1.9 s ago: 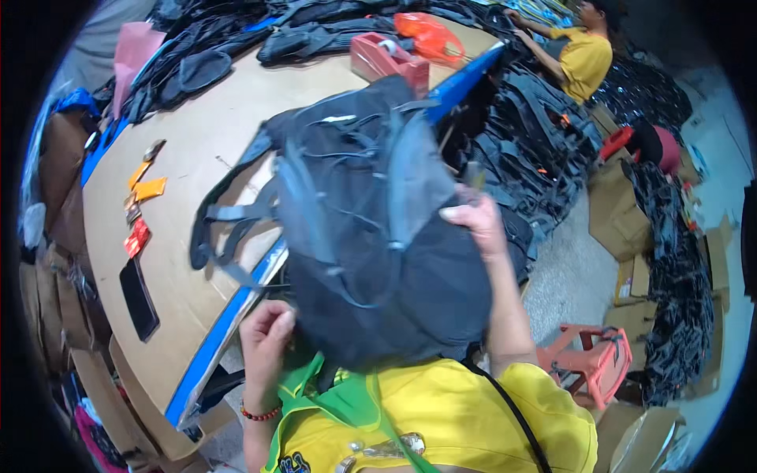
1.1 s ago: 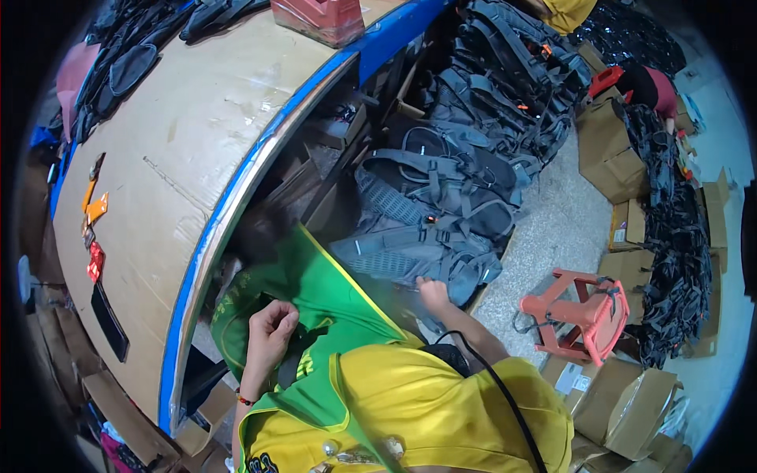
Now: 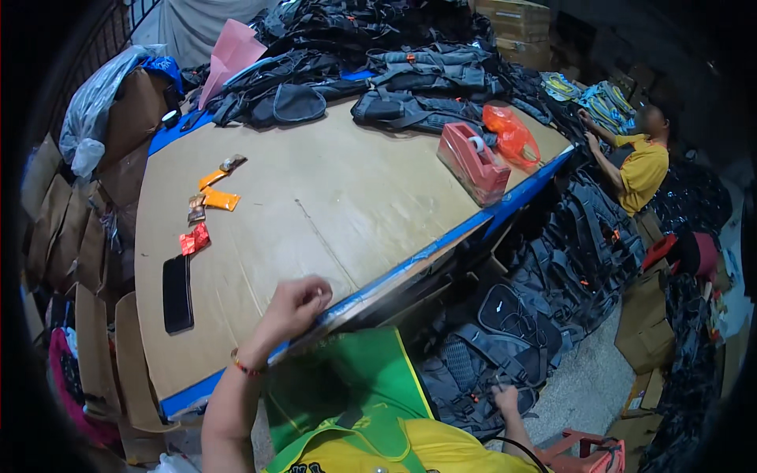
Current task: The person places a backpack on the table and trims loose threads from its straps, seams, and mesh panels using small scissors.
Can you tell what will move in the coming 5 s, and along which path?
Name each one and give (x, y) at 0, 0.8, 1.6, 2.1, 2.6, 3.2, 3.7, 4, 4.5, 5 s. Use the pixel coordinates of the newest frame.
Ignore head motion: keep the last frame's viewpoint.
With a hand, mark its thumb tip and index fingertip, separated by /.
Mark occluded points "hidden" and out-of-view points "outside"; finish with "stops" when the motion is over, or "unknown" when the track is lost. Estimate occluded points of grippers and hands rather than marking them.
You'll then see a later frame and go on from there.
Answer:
gray backpack with mesh straps and orange buckle: (414, 112) (414, 112) (328, 143) (298, 226) (308, 246) (305, 224) (304, 231) (300, 231) (302, 226) (307, 224)
small thread scissors: hidden hidden (343, 181) (362, 268) (410, 270) (388, 269) (387, 263) (388, 262) (389, 268) (384, 265)
black smartphone: (177, 293) (177, 293) (177, 293) (177, 293) (177, 293) (177, 293) (181, 298) (177, 276) (180, 199) (176, 211)
red snack packet: (194, 239) (194, 239) (194, 239) (194, 239) (194, 239) (204, 187) stops
orange snack packet: (220, 200) (220, 200) (220, 200) (220, 200) (220, 200) (228, 185) (211, 200) stops
brown snack packet: (196, 209) (196, 209) (196, 209) (196, 209) (196, 209) (179, 194) (173, 194) (173, 194) hidden hidden
left hand: (322, 303)/(326, 303) (334, 258)/(336, 261) (336, 253)/(339, 251) (254, 217)/(250, 206) (230, 249)/(216, 234) (226, 196)/(221, 190) (196, 266)/(184, 238) (197, 282)/(180, 247) (197, 204)/(180, 181) (254, 203)/(250, 187)
right hand: (491, 391)/(496, 396) (398, 138)/(396, 116) (344, 184)/(341, 181) (361, 278)/(354, 275) (399, 287)/(392, 276) (390, 273)/(382, 261) stops

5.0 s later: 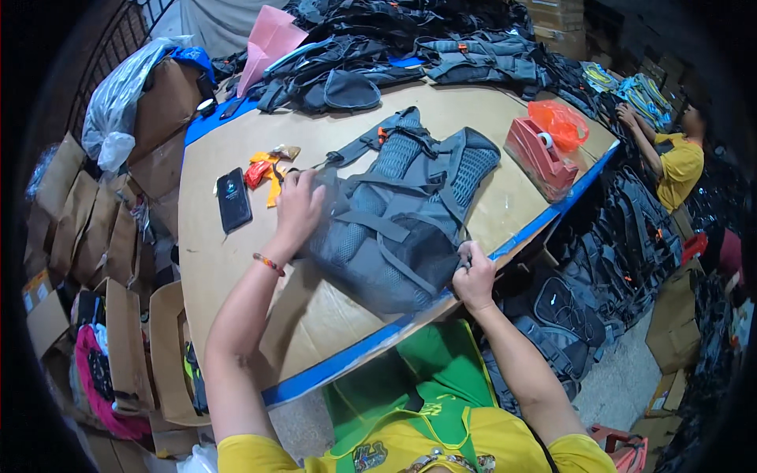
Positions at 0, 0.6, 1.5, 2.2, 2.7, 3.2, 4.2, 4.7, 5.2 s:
gray backpack with mesh straps and orange buckle: (396, 219) (386, 220) (395, 279) (398, 309) (389, 294) (356, 334) (341, 342) (337, 342) (345, 338)
small thread scissors: (465, 260) (473, 257) (502, 290) (501, 286) (476, 337) (456, 381) (425, 328) (393, 318) (411, 307)
orange snack packet: (273, 189) (277, 175) (282, 170) stops
left hand: (323, 194)/(317, 176) (276, 198)/(276, 199) (323, 309)/(321, 291) (284, 313)/(280, 311) (365, 354)/(358, 326) (341, 410)/(339, 392) (368, 321)/(367, 316) (376, 330)/(377, 330) (368, 406)/(370, 400)
right hand: (468, 268)/(462, 254) (474, 266)/(470, 253) (491, 298)/(490, 291) (490, 290)/(493, 273) (459, 344)/(468, 319) (463, 383)/(454, 369) (424, 341)/(428, 323) (402, 324)/(409, 313) (418, 315)/(419, 306)

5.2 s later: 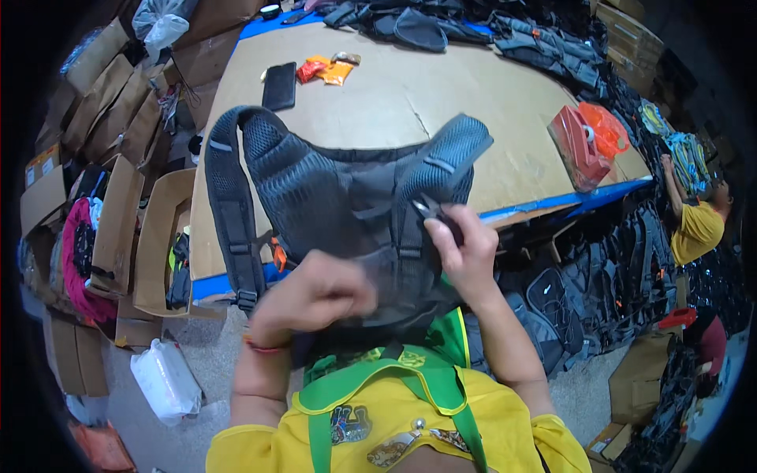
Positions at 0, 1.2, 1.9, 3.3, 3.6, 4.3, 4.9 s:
gray backpack with mesh straps and orange buckle: (355, 225) (354, 235) (351, 229) (353, 231) (358, 232) (361, 240) (354, 238)
small thread scissors: (431, 212) (430, 283) (417, 283) (440, 278) (471, 286) (474, 284) (510, 272)
left hand: (357, 300)/(362, 293) (387, 275)/(394, 265) (383, 287)/(388, 281) (408, 291)/(400, 289) (417, 274)/(423, 285) (422, 265)/(422, 289) (421, 284)/(418, 306)
right hand: (434, 222)/(438, 214) (436, 291)/(442, 278) (425, 289)/(433, 280) (427, 287)/(424, 284) (465, 286)/(456, 282) (469, 293)/(473, 284) (489, 273)/(494, 263)

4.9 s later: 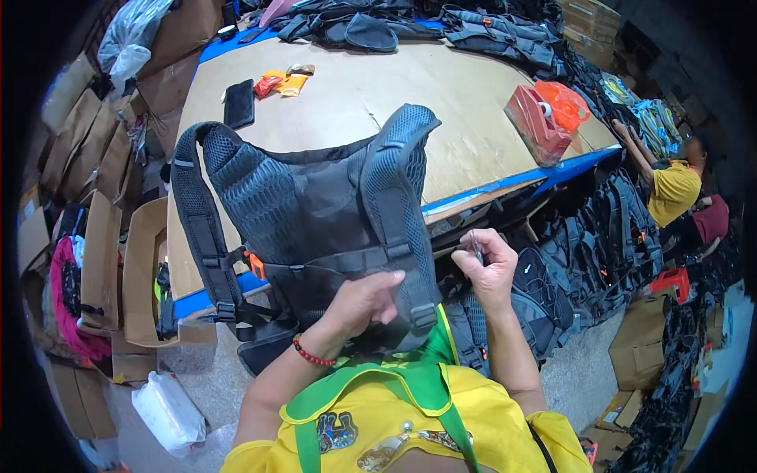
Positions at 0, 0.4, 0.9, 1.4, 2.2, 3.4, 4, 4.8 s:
gray backpack with mesh straps and orange buckle: (322, 236) (329, 239) (323, 234) (322, 232) (331, 240) (298, 258) (297, 243) (297, 245)
small thread scissors: (478, 250) (443, 212) (448, 207) (447, 211) (448, 229) (293, 274) (298, 272) (289, 243)
left hand: (391, 273)/(392, 295) (405, 312)/(389, 335) (376, 252)/(379, 241) (380, 257)/(392, 253) (365, 298)/(374, 280) (233, 308)/(236, 289) (247, 300)/(246, 293) (266, 303)/(268, 306)
right hand: (456, 254)/(460, 243) (427, 221)/(426, 217) (430, 224)/(432, 230) (428, 227)/(431, 229) (431, 238)/(430, 242) (287, 285)/(277, 268) (288, 293)/(281, 283) (278, 275)/(280, 276)

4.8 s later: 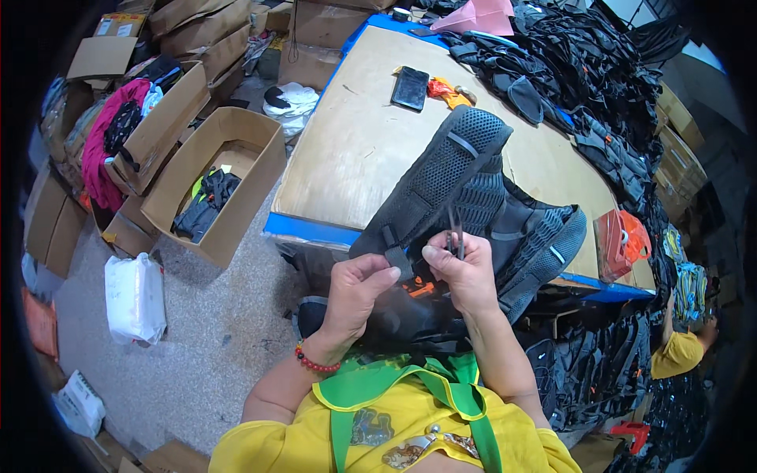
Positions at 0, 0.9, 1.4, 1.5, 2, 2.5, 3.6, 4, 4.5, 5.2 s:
small thread scissors: (455, 236) (441, 212) (426, 219) (426, 219) (428, 217) (403, 254) (511, 89) (479, 125) (470, 135) (463, 145)
left hand: (394, 272)/(396, 275) (399, 205)/(406, 215) (394, 208)/(399, 221) (396, 211)/(400, 223) (396, 213)/(397, 227) (397, 218)/(404, 214) (423, 227)/(438, 212) (412, 228)/(421, 212) (399, 237)/(407, 223) (391, 265)/(399, 242)
right hand: (428, 256)/(426, 257) (443, 221)/(458, 213) (432, 222)/(447, 217) (431, 224)/(447, 217) (433, 227)/(445, 221) (409, 252)/(415, 232) (487, 97)/(483, 102) (459, 136)/(460, 140) (456, 144)/(456, 155) (450, 152)/(449, 162)

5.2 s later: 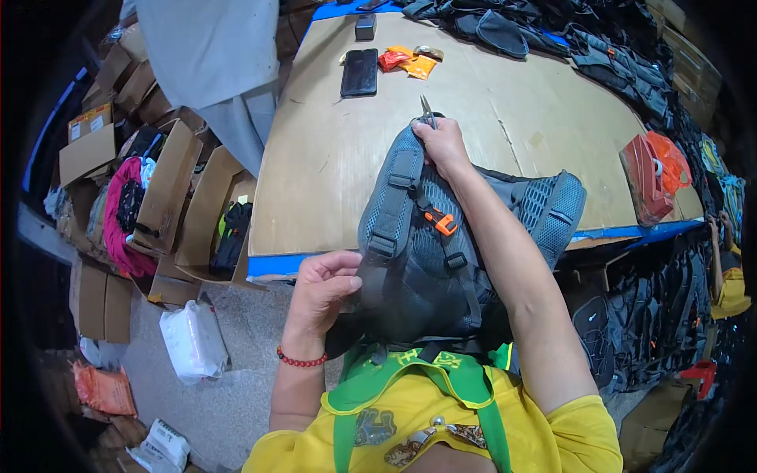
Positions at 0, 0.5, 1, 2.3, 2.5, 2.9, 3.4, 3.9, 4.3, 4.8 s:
gray backpack with mesh straps and orange buckle: (447, 248) (452, 249) (452, 250) (455, 246) (453, 244) (455, 246) (460, 244) (471, 235) (475, 233) (476, 241)
small thread scissors: (428, 114) (432, 112) (438, 112) (440, 112) (439, 112) (439, 112) (436, 114) (510, 160) (520, 184) (517, 189)
left hand: (358, 284)/(363, 257) (344, 298)/(353, 278) (367, 211)/(366, 186) (424, 227)/(397, 231) (409, 241)/(398, 238) (390, 251)/(407, 234) (407, 241)/(417, 233) (411, 226)/(409, 243) (413, 167)/(419, 166) (386, 217)/(397, 206)
right hand: (417, 127)/(419, 138) (419, 125)/(422, 133) (421, 122)/(424, 131) (423, 122)/(426, 130) (422, 121)/(425, 129) (421, 123)/(424, 131) (427, 116)/(430, 141) (513, 160)/(485, 181) (521, 184)/(493, 200) (515, 189)/(490, 204)

